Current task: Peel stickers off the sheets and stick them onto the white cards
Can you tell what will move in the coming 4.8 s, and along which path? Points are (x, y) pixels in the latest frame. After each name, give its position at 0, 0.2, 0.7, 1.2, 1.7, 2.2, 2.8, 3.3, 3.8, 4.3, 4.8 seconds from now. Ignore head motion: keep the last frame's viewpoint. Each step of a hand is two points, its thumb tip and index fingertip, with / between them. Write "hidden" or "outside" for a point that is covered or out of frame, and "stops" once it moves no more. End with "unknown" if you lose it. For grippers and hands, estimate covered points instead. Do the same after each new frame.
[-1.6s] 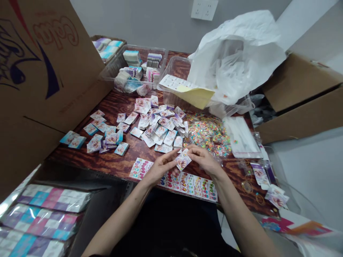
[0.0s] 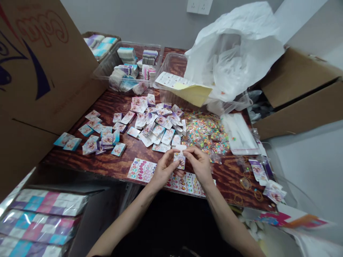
small white and purple card packet: (180, 159) (179, 162) (180, 163) (180, 165) (152, 146) (128, 134) stops
colorful gem sticker strip: (176, 181) (176, 181) (176, 181) (176, 181) (176, 181) (173, 177) (186, 172) (184, 163) (182, 156) (179, 153) (182, 153)
tiny clear bag of colorful beads: hidden hidden hidden hidden hidden hidden hidden hidden hidden (194, 146) (188, 155)
left hand: (181, 161)/(179, 152) (180, 162)/(179, 154) (181, 164)/(178, 150) (179, 164)/(176, 149) (150, 148)/(146, 141) (161, 162)/(164, 160) (175, 168)/(184, 172) (179, 154)/(178, 158) (181, 156)/(181, 161) (180, 152)/(178, 158) (181, 155)/(179, 160)
right hand: (184, 153)/(184, 154) (184, 154)/(183, 153) (183, 157)/(185, 158) (184, 157)/(184, 160) (179, 167)/(177, 161) (182, 172)/(181, 170) (193, 167)/(185, 169) (187, 158)/(186, 162) (195, 146)/(191, 147) (196, 147)/(192, 148) (191, 152)/(189, 153)

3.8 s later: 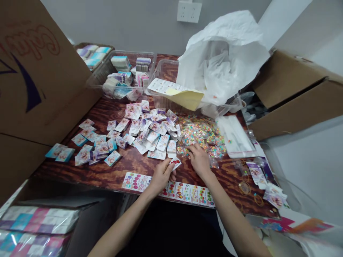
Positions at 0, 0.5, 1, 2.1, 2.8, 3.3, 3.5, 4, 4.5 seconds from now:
colorful gem sticker strip: (175, 163) (172, 161) (175, 161) (183, 163) (187, 169) (180, 164) (180, 170) (177, 171) hidden
small white and blue card packet: hidden hidden hidden hidden (172, 153) (171, 155) (173, 165) (175, 167) (179, 162)
tiny clear bag of colorful beads: hidden (189, 151) (182, 162) (184, 163) (187, 166) hidden hidden hidden hidden
left hand: (175, 162)/(176, 168) (174, 159)/(172, 165) (176, 161)/(174, 167) (172, 148)/(178, 146) (179, 160)/(176, 155) (178, 167)/(171, 160) (175, 171)/(173, 162) (175, 172)/(177, 161) (177, 166)/(175, 159)
right hand: (190, 151)/(186, 152) (191, 152)/(188, 153) (186, 158)/(184, 159) (184, 162)/(187, 164) (191, 163)/(191, 162) (183, 161)/(187, 165) (182, 165)/(186, 168) (180, 166)/(180, 170) (186, 157)/(187, 155)

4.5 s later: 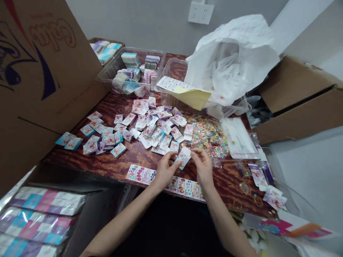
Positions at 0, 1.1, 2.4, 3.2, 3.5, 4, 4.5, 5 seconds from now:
small white and blue card packet: (183, 158) (184, 167) hidden hidden hidden hidden hidden hidden
colorful gem sticker strip: (171, 183) (171, 183) (174, 169) (181, 185) (180, 166) (174, 159) (178, 158) (182, 162)
tiny clear bag of colorful beads: hidden hidden hidden hidden hidden (184, 146) (186, 155) (182, 162)
left hand: (181, 161)/(179, 154) (185, 169)/(183, 155) (180, 177)/(174, 156) (182, 173)/(184, 173) (177, 160)/(175, 165) (178, 159)/(176, 167) (183, 159)/(179, 164) (185, 167)/(183, 172)
right hand: (190, 153)/(191, 152) (188, 159)/(190, 162) (177, 165)/(180, 165) (181, 167)/(180, 170) (185, 165)/(185, 169) (185, 145)/(187, 148) (188, 155)/(188, 156) (183, 161)/(184, 160)

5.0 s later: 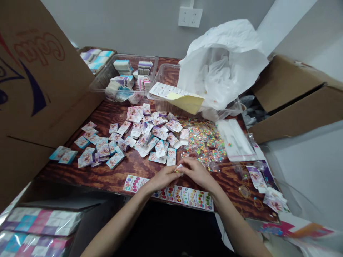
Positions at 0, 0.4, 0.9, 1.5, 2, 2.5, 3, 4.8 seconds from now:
colorful gem sticker strip: (179, 168) (180, 168) (180, 156) (182, 159) (182, 165) hidden hidden hidden
small white and blue card packet: hidden hidden (174, 169) (175, 169) (177, 169) (175, 160) (176, 168) hidden
left hand: (182, 176)/(180, 181) (155, 151)/(166, 143) (172, 168)/(172, 169) (172, 167)/(174, 165) (173, 167)/(176, 166) (172, 162)/(170, 151) (175, 168)/(175, 161) unknown
right hand: (179, 169)/(180, 169) (182, 164)/(185, 166) (185, 157)/(186, 159) (181, 160)/(183, 162) (184, 165)/(184, 168) (181, 156)/(182, 152) (180, 163)/(179, 156) (173, 165)/(174, 170)

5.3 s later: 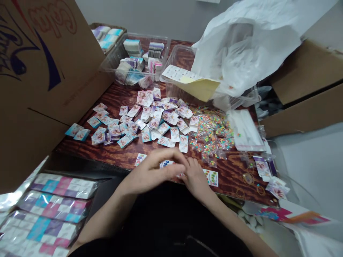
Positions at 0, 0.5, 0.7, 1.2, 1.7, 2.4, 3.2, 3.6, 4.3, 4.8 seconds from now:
colorful gem sticker strip: (173, 168) (179, 173) (180, 173) (183, 157) (183, 151) (183, 150) (191, 163) (185, 160) (185, 152) (191, 150)
tiny clear bag of colorful beads: hidden hidden hidden hidden hidden hidden hidden hidden (201, 145) (198, 154)
left hand: (185, 168)/(187, 175) (171, 168)/(173, 161) (175, 167)/(176, 158) (185, 166)/(180, 144) (187, 151)/(179, 131) (172, 141)/(174, 143) (184, 154)/(188, 154) (187, 155)/(185, 158) (187, 149)/(186, 156) (193, 148)/(190, 157)

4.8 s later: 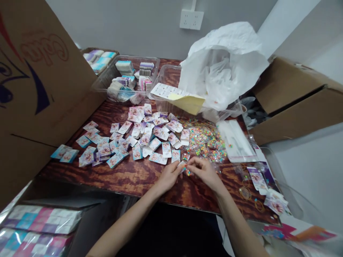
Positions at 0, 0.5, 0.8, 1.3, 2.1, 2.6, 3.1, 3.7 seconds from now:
colorful gem sticker strip: (181, 167) (178, 168) (179, 172) (181, 164) (176, 170) (178, 174) hidden hidden
small white and blue card packet: (158, 158) (158, 158) (158, 158) (161, 160) (168, 174) (171, 180) (171, 178) (172, 163)
tiny clear bag of colorful beads: (188, 171) (193, 169) (190, 167) (183, 163) (178, 170) hidden hidden hidden
left hand: (183, 165)/(182, 174) (179, 165)/(177, 175) (182, 174)/(181, 172) (160, 165)/(161, 157) (169, 174)/(172, 170) (172, 177)/(177, 179) (172, 175)/(177, 176) (172, 165)/(168, 152)
right hand: (187, 164)/(188, 166) (190, 164)/(189, 161) (181, 172)/(185, 173) (185, 161)/(187, 164) (181, 165)/(184, 168) (180, 167)/(184, 170) (175, 172)/(177, 177) (179, 161)/(179, 157)

